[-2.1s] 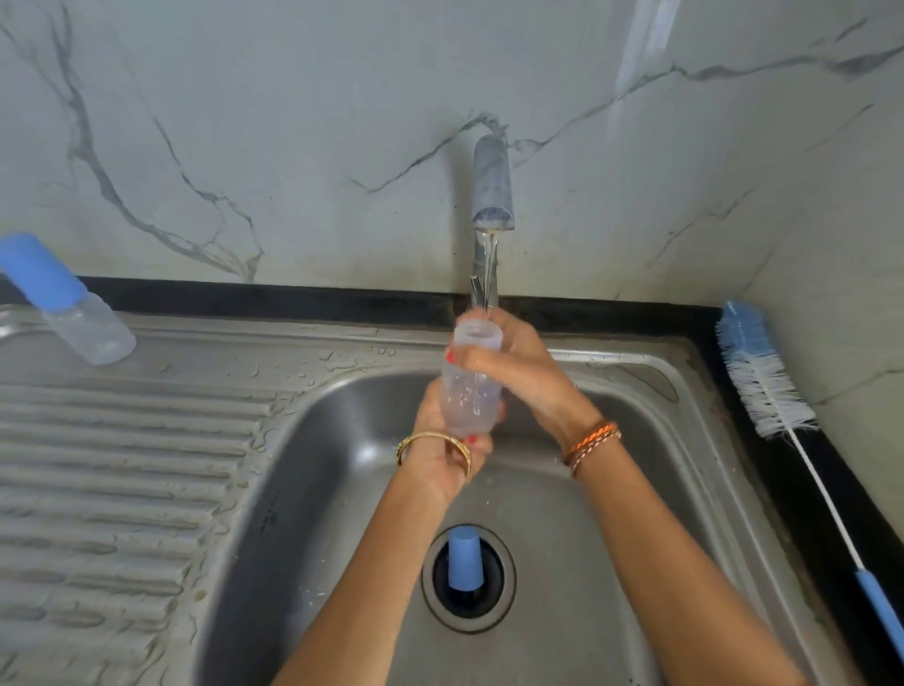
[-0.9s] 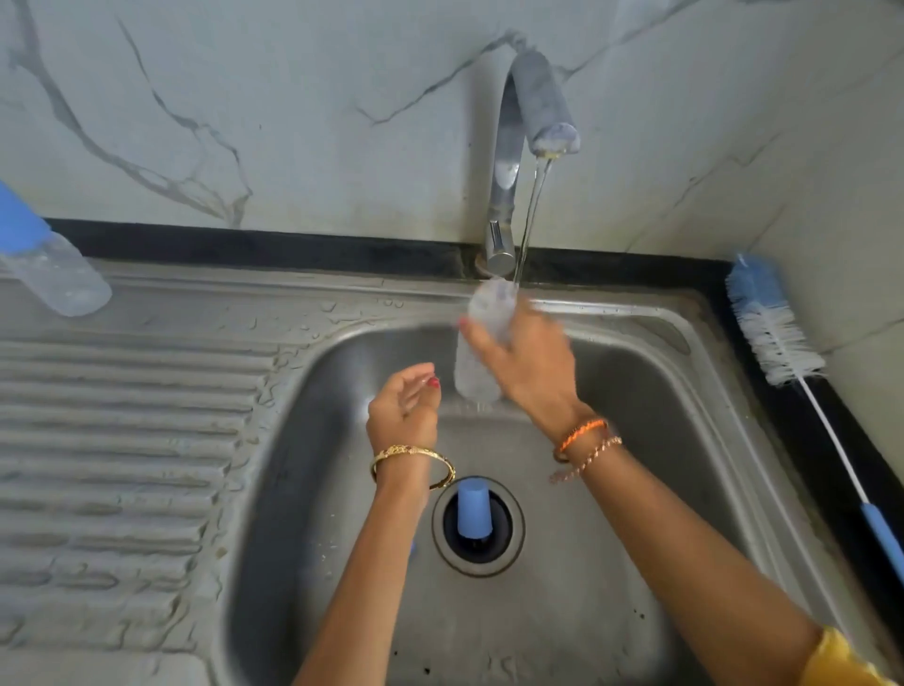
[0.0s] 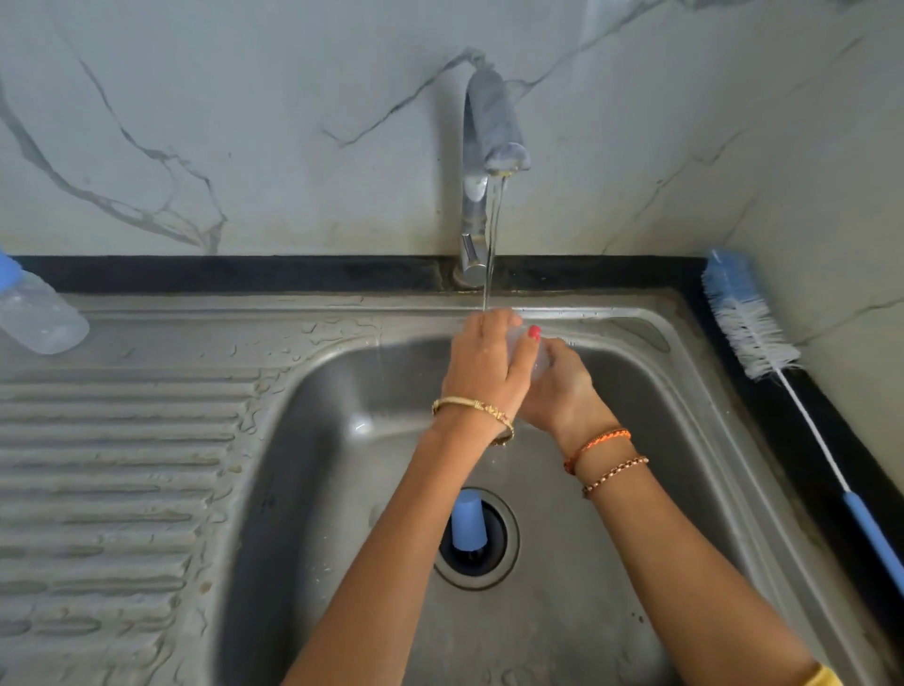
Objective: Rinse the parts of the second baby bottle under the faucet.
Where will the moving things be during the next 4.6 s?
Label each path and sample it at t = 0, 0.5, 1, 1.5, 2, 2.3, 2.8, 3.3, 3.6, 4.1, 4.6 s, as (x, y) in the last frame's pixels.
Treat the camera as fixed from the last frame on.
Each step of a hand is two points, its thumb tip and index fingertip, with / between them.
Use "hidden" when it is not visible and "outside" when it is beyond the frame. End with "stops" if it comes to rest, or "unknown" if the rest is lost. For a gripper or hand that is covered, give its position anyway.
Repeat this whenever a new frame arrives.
clear baby bottle body: (524, 354) (441, 329) (500, 311) (479, 341) (487, 349) (505, 351) (476, 371) (460, 395) (448, 423) (439, 433) (485, 454)
left hand: (541, 325)/(520, 320) (415, 330)/(443, 318) (459, 276)/(489, 294) (447, 319)/(447, 316) (457, 386)/(460, 380) (414, 452)/(418, 440) (414, 436)/(415, 425) (436, 426)/(417, 392) (464, 440)/(427, 381) (458, 435)/(415, 381) (461, 434)/(449, 396)
right hand: (530, 338)/(489, 341) (441, 280)/(456, 270) (523, 282)/(526, 260) (494, 305)/(486, 310) (463, 321)/(478, 296) (471, 332)/(496, 304) (466, 344)/(488, 327) (468, 356)/(476, 375) (469, 390)/(452, 408) (472, 420)/(462, 419) (472, 496)/(459, 387)

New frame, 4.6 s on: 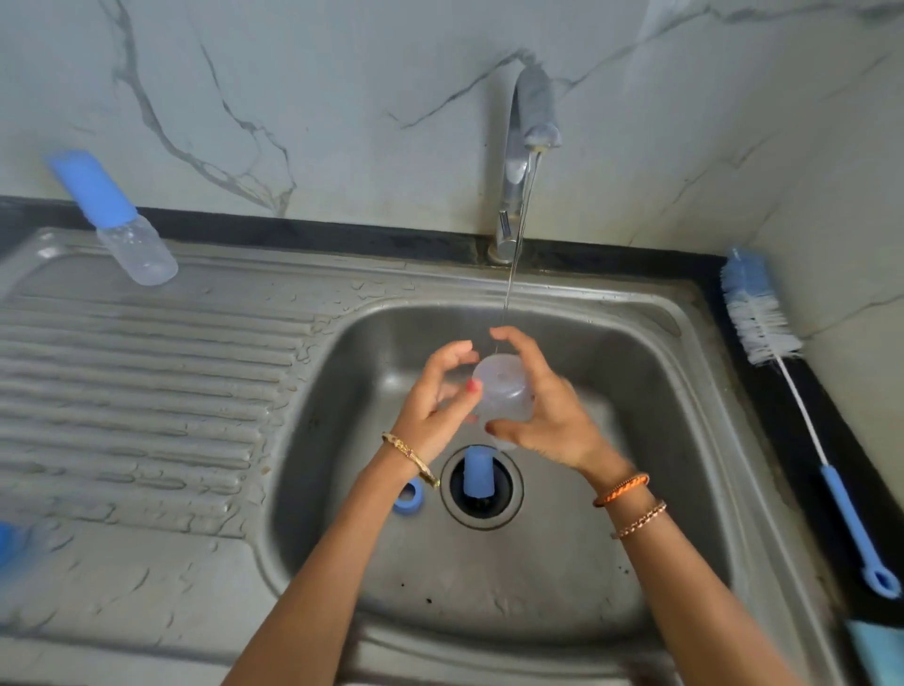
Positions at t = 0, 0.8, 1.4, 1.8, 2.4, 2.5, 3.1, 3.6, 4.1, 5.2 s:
clear baby bottle body: (501, 393) (435, 473) outside outside outside outside outside outside outside hidden
left hand: (482, 373)/(476, 343) (314, 477)/(319, 465) outside outside outside outside outside outside outside (385, 471)/(377, 445)
right hand: (486, 428)/(485, 333) (416, 463)/(452, 382) outside outside outside outside outside outside outside (394, 511)/(402, 478)

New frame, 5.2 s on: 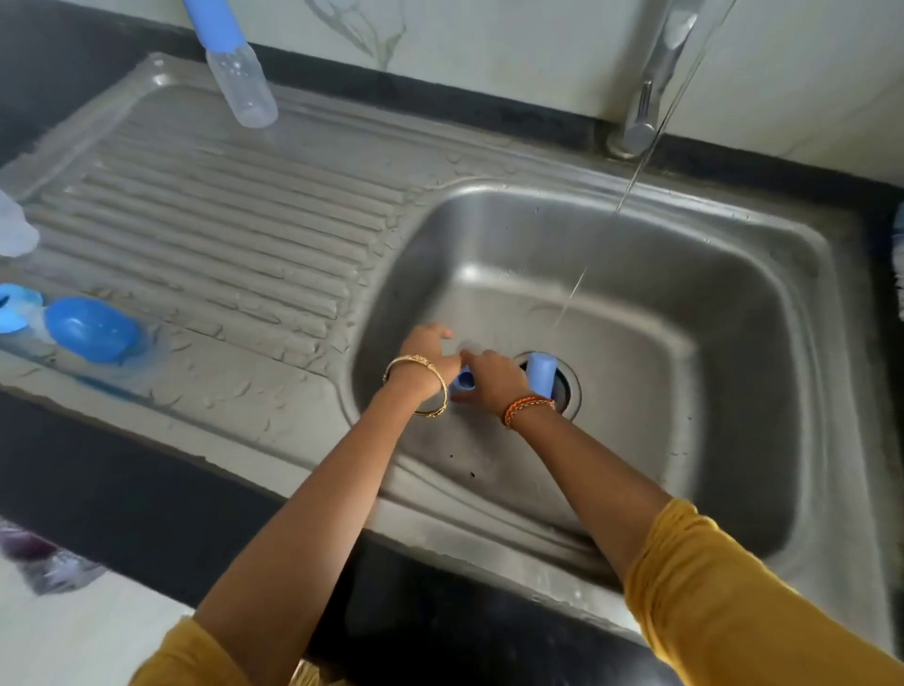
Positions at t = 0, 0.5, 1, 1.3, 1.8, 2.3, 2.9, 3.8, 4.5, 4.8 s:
periwinkle blue screw ring: (463, 379) (596, 253) (604, 201) (612, 195) (609, 203) (639, 180) (652, 165) (632, 153) (652, 145) (625, 184)
left hand: (456, 352)/(450, 327) (540, 264)/(540, 253) (595, 184)/(606, 194) (587, 163)/(619, 189) (596, 170)/(618, 196) (618, 157)/(647, 175) (631, 158)/(654, 139) (634, 183)/(631, 132) (654, 183)/(656, 116) (580, 198)/(601, 157)
right hand: (453, 392)/(464, 366) (600, 244)/(599, 247) (619, 195)/(601, 212) (628, 199)/(613, 213) (621, 220)/(616, 215) (643, 183)/(610, 181) (646, 161)/(622, 163) (645, 144)/(617, 142) (670, 126)/(657, 106) (608, 166)/(612, 147)

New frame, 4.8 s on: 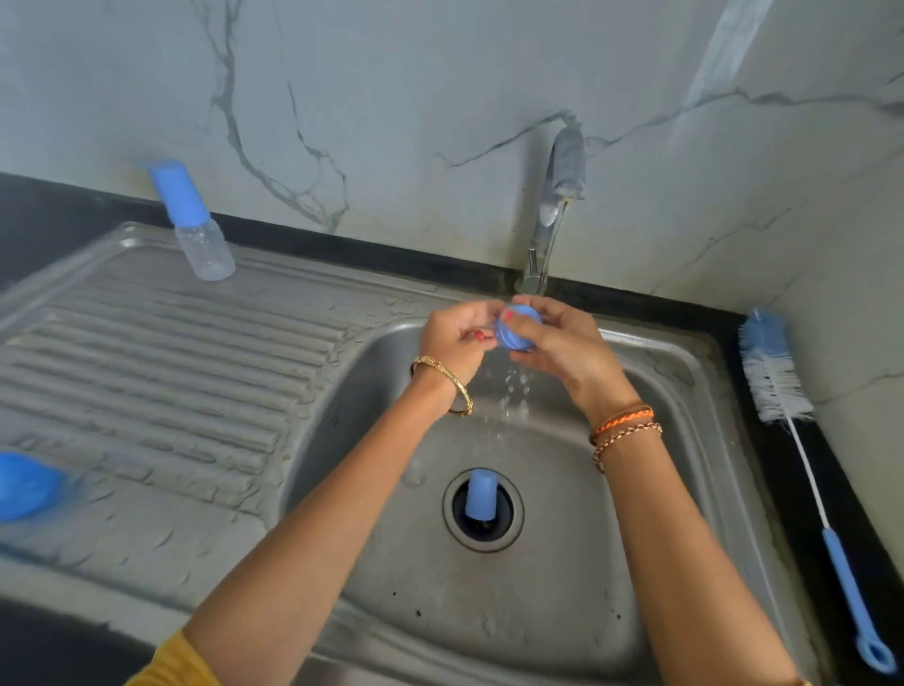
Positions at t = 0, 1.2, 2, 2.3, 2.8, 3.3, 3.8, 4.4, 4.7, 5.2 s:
periwinkle blue screw ring: (518, 327) (41, 365) (6, 405) outside outside stops
clear silicone nipple: (414, 474) (414, 474) (414, 474) (414, 474) (414, 474) hidden hidden (512, 378) (523, 351) (525, 332)
left hand: (486, 338)/(499, 306) outside outside outside (342, 444)/(351, 429) (436, 469)/(437, 453) (399, 463)/(396, 437) (485, 404)/(478, 385) (535, 358)/(519, 340) (526, 345)/(524, 313)
right hand: (501, 316)/(504, 301) (7, 380)/(32, 345) outside (27, 398)/(37, 336) (396, 382)/(383, 379) (475, 481)/(481, 447) (420, 474)/(409, 441) (512, 391)/(509, 375) (518, 361)/(511, 352) (529, 350)/(541, 326)

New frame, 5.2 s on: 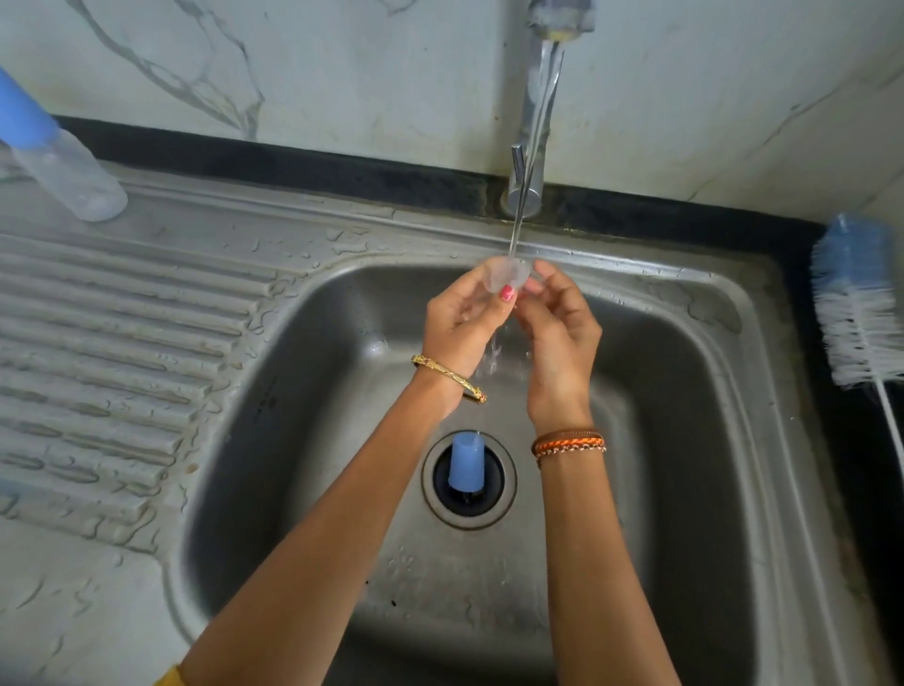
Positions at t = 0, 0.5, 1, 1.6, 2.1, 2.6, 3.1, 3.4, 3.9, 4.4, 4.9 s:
clear silicone nipple: (507, 276) (509, 280) (503, 277) (507, 287) (507, 266) (520, 290) (533, 263) (504, 297) (438, 384) (218, 399) outside
left hand: (510, 293)/(506, 248) (501, 254)/(518, 293) (491, 263)/(510, 277) (494, 252)/(503, 288) (514, 279)/(529, 274) (495, 296)/(510, 268) (512, 282)/(516, 243) (507, 322)/(507, 305) (368, 394)/(375, 380) (205, 431)/(219, 420) outside
right hand: (515, 299)/(531, 265) (509, 286)/(522, 245) (496, 287)/(496, 278) (518, 285)/(505, 278) (515, 288)/(512, 263) (516, 309)/(503, 283) (527, 275)/(529, 258) (510, 287)/(494, 282) (417, 380)/(420, 342) (391, 457)/(385, 417) (42, 414)/(57, 368)

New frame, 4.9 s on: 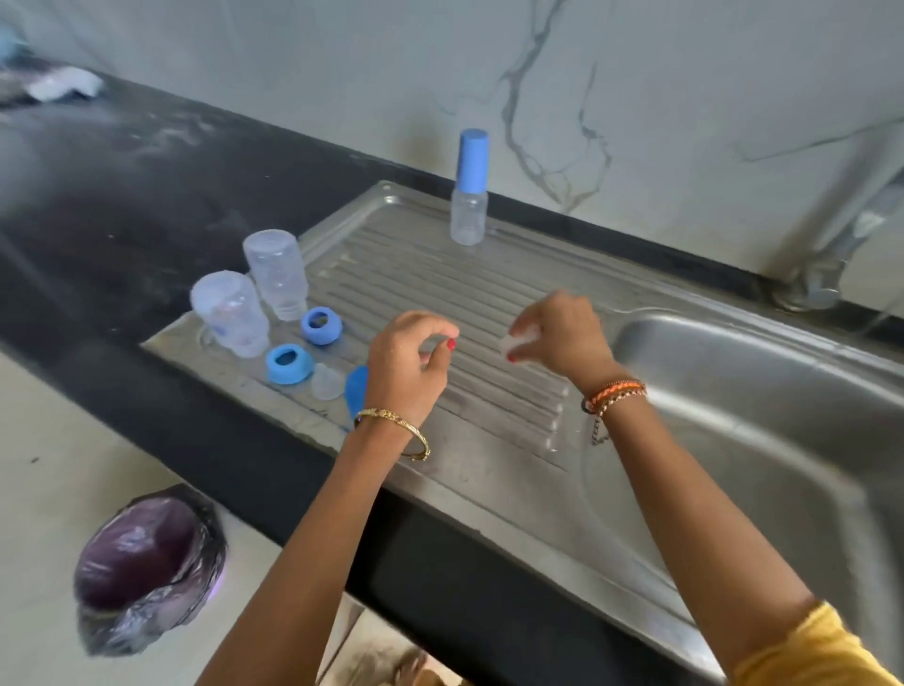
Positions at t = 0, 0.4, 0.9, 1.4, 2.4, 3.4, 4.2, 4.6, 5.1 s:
clear silicone nipple: (518, 344) (358, 330) (349, 340) (363, 344) hidden hidden hidden hidden hidden
light blue cylindrical bottle cap: (695, 498) (695, 498) (695, 498) (691, 500) (684, 502) (820, 363) (812, 353) (819, 334) (835, 356)
left hand: (440, 342)/(454, 335) (317, 315)/(326, 303) (323, 319)/(334, 309) (520, 365)/(537, 358) (690, 486)/(660, 446) (788, 353)/(823, 357) (774, 347)/(832, 363) (796, 325)/(834, 343) (799, 328)/(825, 338)
right hand: (505, 356)/(509, 330) (363, 346)/(355, 319) (362, 364)/(349, 320) (609, 347)/(607, 342) (689, 503)/(684, 489) (803, 382)/(867, 340) (830, 361)/(827, 375) (838, 354)/(817, 362) (841, 371)/(819, 384)

